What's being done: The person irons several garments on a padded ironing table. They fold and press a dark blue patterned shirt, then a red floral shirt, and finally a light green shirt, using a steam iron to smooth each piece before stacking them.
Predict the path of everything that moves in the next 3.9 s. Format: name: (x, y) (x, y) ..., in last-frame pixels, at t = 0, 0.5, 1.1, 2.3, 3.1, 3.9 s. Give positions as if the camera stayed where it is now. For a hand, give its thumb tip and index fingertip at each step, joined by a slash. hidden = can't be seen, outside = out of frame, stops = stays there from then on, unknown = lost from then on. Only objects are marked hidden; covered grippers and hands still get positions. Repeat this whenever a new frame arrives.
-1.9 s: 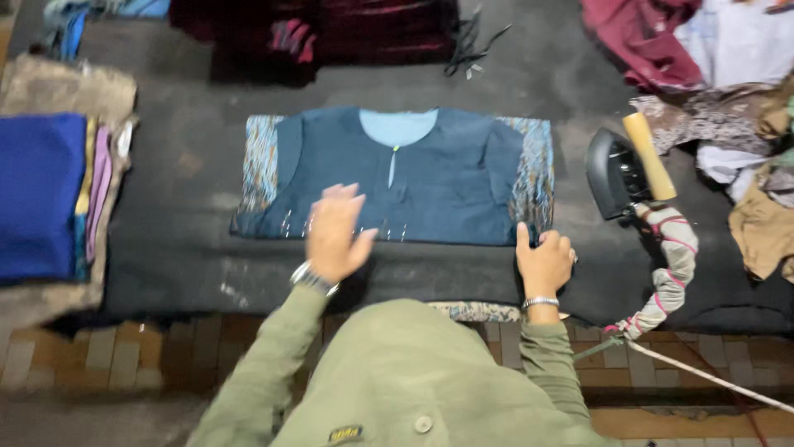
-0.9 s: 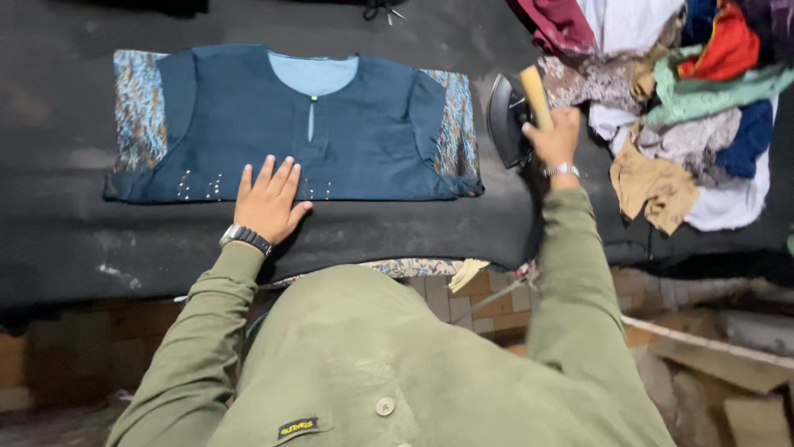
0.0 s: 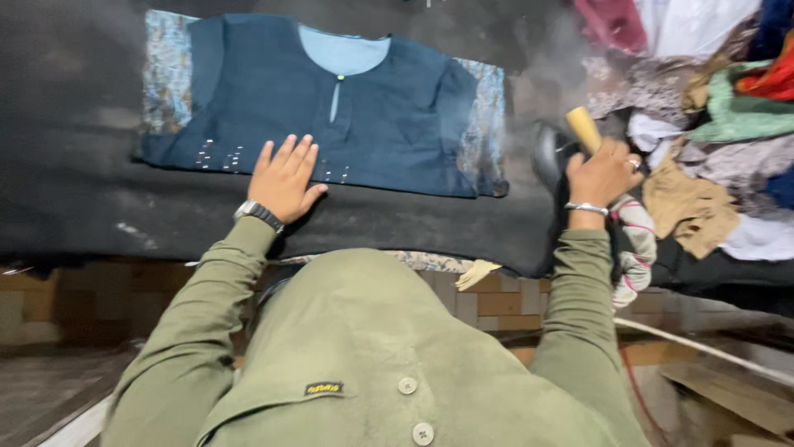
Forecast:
dark blue patterned shirt: (325, 109) (343, 112) (306, 100) (250, 105) (273, 118) outside
steam iron with wooden handle: (571, 151) (586, 175) (586, 175) (586, 175) hidden hidden
left hand: (324, 189)/(314, 148) (296, 161)/(266, 121) (312, 66)/(334, 96) (238, 185)/(245, 179) (243, 160)/(258, 162) outside
right hand: (580, 158)/(602, 151) (477, 181)/(496, 178) (334, 184)/(378, 147) (341, 164)/(345, 133) (370, 153)/(385, 134) (158, 132)/(134, 59)

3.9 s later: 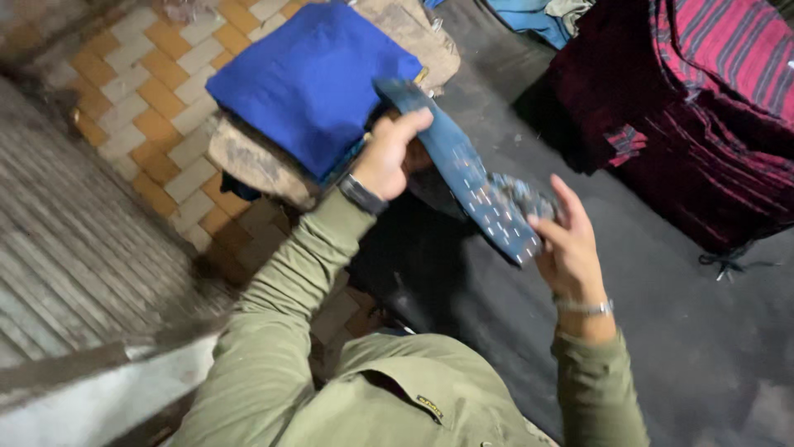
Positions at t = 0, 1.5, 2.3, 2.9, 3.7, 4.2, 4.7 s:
dark blue patterned shirt: (465, 174) (325, 41) (328, 55) stops
red floral shirt: outside outside outside outside outside (570, 297) (522, 258)
left hand: (427, 115)/(436, 105) (252, 48)/(210, 10) (429, 186)/(423, 149) (448, 286)/(466, 248) (418, 297)/(434, 260) (425, 262)/(427, 238) (325, 137)/(329, 107)
right hand: (533, 219)/(550, 173) (410, 175)/(424, 150) (466, 270)/(479, 254) (755, 430)/(777, 440) (643, 274)/(647, 283) (530, 326)/(531, 313) (465, 344)/(467, 343)

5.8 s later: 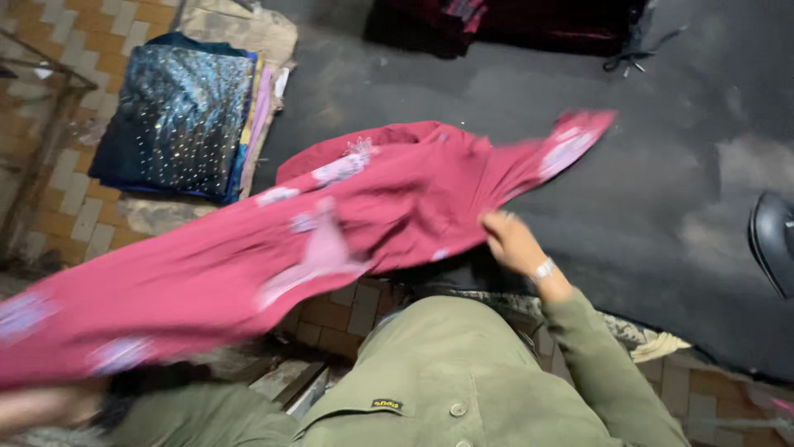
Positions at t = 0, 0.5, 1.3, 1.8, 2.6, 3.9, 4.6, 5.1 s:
red floral shirt: (335, 230) (449, 317) (495, 162) (497, 166) (503, 213) (504, 242) (537, 210) (477, 227)
left hand: (118, 282)/(114, 263) (41, 316)/(39, 306) (341, 166)/(332, 165) (332, 262)/(320, 255) (318, 256)/(316, 244) (338, 309)/(328, 303) (495, 235)/(495, 227) (475, 210)/(474, 194)
right hand: (489, 236)/(481, 219) (675, 91)/(675, 84) (657, 180)/(663, 189) (618, 280)/(650, 286) (672, 363)/(668, 363) (625, 406)/(642, 407) outside (656, 157)/(666, 164)

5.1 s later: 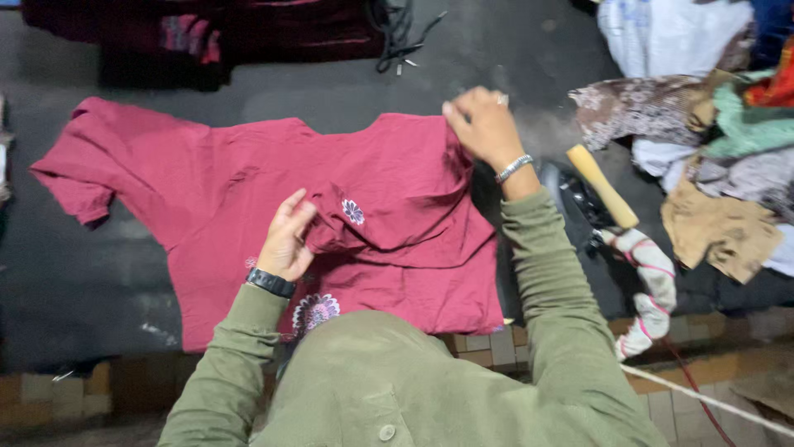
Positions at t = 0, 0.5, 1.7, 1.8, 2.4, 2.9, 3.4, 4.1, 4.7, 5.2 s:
red floral shirt: (335, 217) (313, 229) (334, 199) (340, 206) (367, 224) (358, 247) (354, 269) (354, 230) (349, 235) (345, 242)
left hand: (306, 207)/(304, 189) (219, 213)/(201, 200) outside outside (229, 153)/(245, 142) (223, 161)/(218, 153) (325, 251)/(320, 212) (193, 371)/(175, 359) (244, 371)/(231, 373) (257, 403)/(248, 404)
right hand: (442, 110)/(454, 113) (443, 118)/(454, 109) (379, 225)/(388, 205) (357, 221)/(371, 184) (418, 220)/(426, 184) (455, 201)/(468, 174) (408, 239)/(423, 200) (482, 339)/(502, 326) (456, 331)/(462, 331) (454, 350)/(460, 340)

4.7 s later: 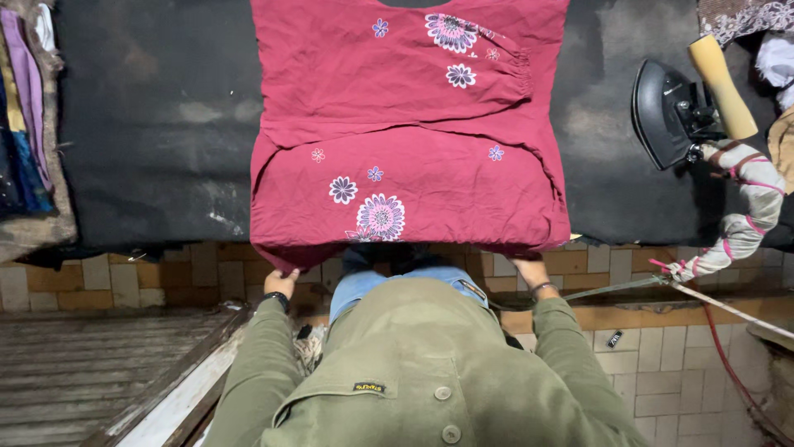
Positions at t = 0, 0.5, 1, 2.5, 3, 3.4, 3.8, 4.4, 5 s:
steam iron with wooden handle: (685, 107) (685, 107) (685, 107) (685, 107) (685, 107) (710, 69) (500, 63) outside (693, 16)
red floral shirt: (409, 137) (405, 145) (411, 131) (393, 126) (403, 124) (418, 105) (423, 115) (420, 117) (426, 131)
left hand: (303, 258)/(290, 258) (313, 287)/(305, 287) (173, 170)/(192, 171) (221, 212)/(211, 204) (290, 155)/(265, 125) (296, 139)/(279, 111) (300, 137)/(283, 107) (303, 141)/(286, 112) (268, 240)/(252, 226)
right hand: (509, 249)/(515, 251) (504, 267)/(511, 259) (624, 172)/(619, 168) (567, 240)/(586, 230) (636, 110)/(679, 81) (718, 67)/(757, 43) (519, 58)/(521, 30) outside (546, 252)/(579, 249)

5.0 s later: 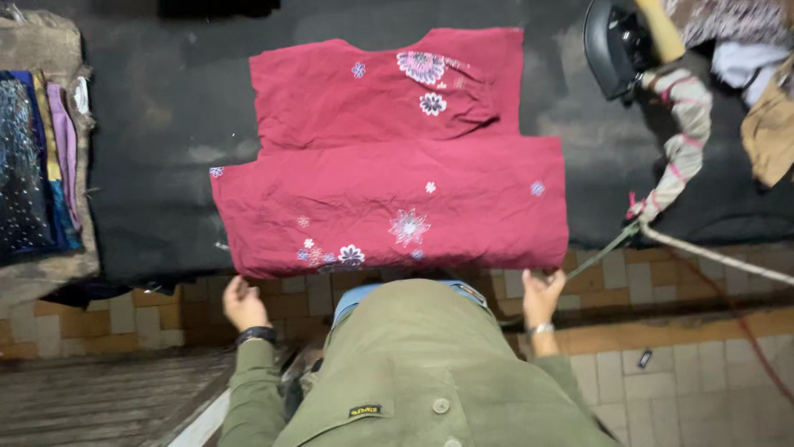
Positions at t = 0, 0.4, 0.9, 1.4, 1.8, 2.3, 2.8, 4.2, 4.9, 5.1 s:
steam iron with wooden handle: (627, 43) (627, 43) (627, 43) (627, 43) (627, 43) outside outside (620, 17) (569, 13) (540, 8)
red floral shirt: (395, 161) (379, 169) (378, 175) (376, 148) (376, 81) (353, 86) (343, 69) (402, 73) (358, 91) (386, 86)
left hand: (247, 280)/(231, 267) (268, 291)/(252, 277) (236, 303)/(233, 307) (144, 207)/(142, 204) (191, 33)/(173, 17) (349, 159)/(333, 125) (360, 149)/(348, 119) (202, 154)/(199, 160) (231, 166)/(213, 165) (249, 173)/(230, 173)
right hand: (523, 265)/(554, 258) (531, 268)/(543, 253) (549, 261)/(554, 261) (652, 197)/(643, 194) outside (622, 7)/outside (603, 7)/outside (640, 11)/(656, 12) (575, 20)/outside (562, 14)/outside

